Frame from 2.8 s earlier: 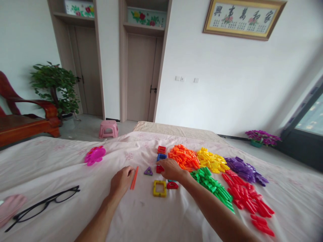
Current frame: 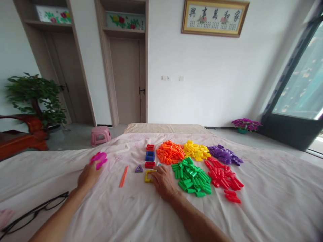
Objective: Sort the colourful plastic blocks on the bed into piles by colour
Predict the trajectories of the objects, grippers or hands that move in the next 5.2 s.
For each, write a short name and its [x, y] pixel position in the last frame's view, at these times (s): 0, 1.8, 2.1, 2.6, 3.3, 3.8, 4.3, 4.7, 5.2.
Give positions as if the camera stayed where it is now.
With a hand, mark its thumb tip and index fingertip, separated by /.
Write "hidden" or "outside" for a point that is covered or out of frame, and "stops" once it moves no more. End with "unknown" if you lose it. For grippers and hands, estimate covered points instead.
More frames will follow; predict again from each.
pink flower-shaped plastic toy: [99, 159] [132, 154] [136, 151] stops
left hand: [101, 165]/[99, 164] [132, 155]/[131, 155] [138, 156]/[140, 154] [126, 175]/[127, 169] [112, 183]/[117, 178] [114, 185]/[117, 181] stops
right hand: [153, 176]/[151, 179] [156, 174]/[151, 175] [156, 173]/[152, 174] [156, 171]/[153, 172] [160, 199]/[156, 199] [156, 212]/[154, 203] [158, 219]/[153, 203] [158, 218]/[153, 203] [159, 215]/[153, 204]

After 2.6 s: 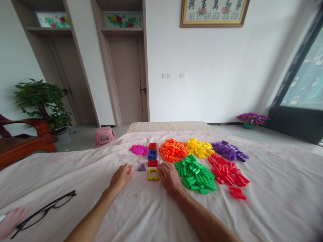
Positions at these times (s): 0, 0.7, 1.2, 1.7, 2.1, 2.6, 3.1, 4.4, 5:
left hand: [130, 173]/[131, 168] [116, 181]/[121, 176] [118, 183]/[121, 180] stops
right hand: [159, 169]/[155, 170] [163, 196]/[159, 196] [160, 209]/[157, 200] [161, 216]/[156, 200] [162, 214]/[156, 200] [162, 212]/[156, 201] stops

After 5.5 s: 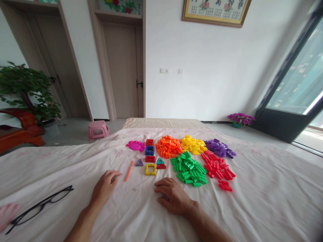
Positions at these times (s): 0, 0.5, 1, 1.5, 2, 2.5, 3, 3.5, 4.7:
black eyeglasses: [46, 201] [46, 201] [46, 201] [46, 201] [46, 201] [46, 201] [32, 211] [45, 199] [45, 199]
left hand: [115, 178]/[120, 175] [115, 177]/[120, 175] [115, 178]/[120, 175] [115, 178]/[120, 175] [114, 179]/[120, 175] [111, 179]/[114, 173] [89, 178]/[90, 171] [116, 149]/[118, 147] [134, 151]/[137, 147]
right hand: [160, 202]/[154, 193] [160, 199]/[154, 193] [160, 196]/[155, 192] [161, 194]/[156, 193] [160, 193]/[156, 192] [160, 191]/[155, 191] stops

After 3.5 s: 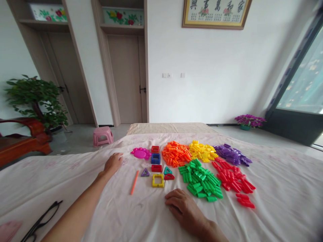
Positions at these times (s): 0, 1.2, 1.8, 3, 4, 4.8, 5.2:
orange plastic stick: [134, 182] [134, 182] hidden [113, 186] [101, 191] stops
purple triangle tile: [145, 173] [145, 173] hidden [127, 177] [106, 179] stops
red rectangular tile: [156, 168] [156, 168] [156, 168] [141, 173] [117, 175] stops
red semicircle tile: [169, 177] [169, 177] [169, 177] [169, 177] [160, 177] hidden hidden
left hand: [121, 157]/[122, 155] [139, 160]/[141, 154] [140, 176]/[145, 170] [140, 182]/[144, 175] [159, 178]/[161, 174] [144, 165]/[146, 158] [149, 161]/[151, 152]

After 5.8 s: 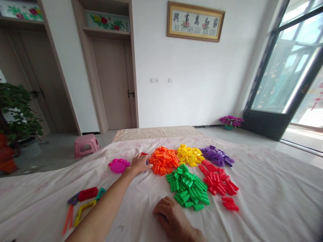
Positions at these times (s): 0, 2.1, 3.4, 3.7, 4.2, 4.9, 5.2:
pink flower-shaped plastic toy: [119, 165] hidden [153, 177] [167, 151] [165, 146] [150, 166] [193, 141]
small red square tile: [144, 156] [120, 180] stops
pile of green blocks: [188, 187] [188, 187] [139, 192] [130, 202] [116, 203] [111, 208] [111, 208]
pile of red blocks: [219, 181] [219, 181] [153, 195] [155, 198] [150, 186] [155, 200] [155, 200]
pile of orange blocks: [164, 161] [164, 161] [164, 161] [154, 161] [158, 159] [149, 176] [152, 175]
left hand: [150, 165]/[148, 158] [133, 193]/[136, 188] [144, 208]/[152, 194] outside/[178, 236] [142, 203]/[147, 200] [145, 207]/[150, 190] [144, 206]/[149, 191]

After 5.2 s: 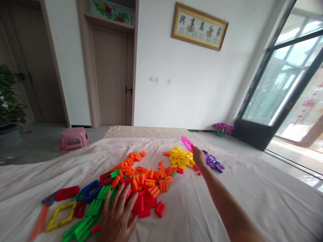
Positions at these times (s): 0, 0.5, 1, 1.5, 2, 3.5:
pink flower-shaped plastic toy: [187, 144] [184, 150] [192, 152] [215, 158] [188, 164] [158, 158]
pile of orange blocks: [141, 175] [141, 175] [141, 175] [141, 175] [141, 175] [135, 179]
pile of yellow blocks: [181, 158] [179, 158] [169, 173] [169, 173] [169, 173] [151, 175]
pile of purple blocks: [213, 161] [213, 161] [213, 161] [206, 160] [188, 169] [160, 170]
right hand: [192, 150]/[191, 150] [191, 156]/[189, 156] [202, 162]/[199, 159] [220, 166]/[219, 164] [201, 172]/[195, 167] [168, 169]/[165, 170]

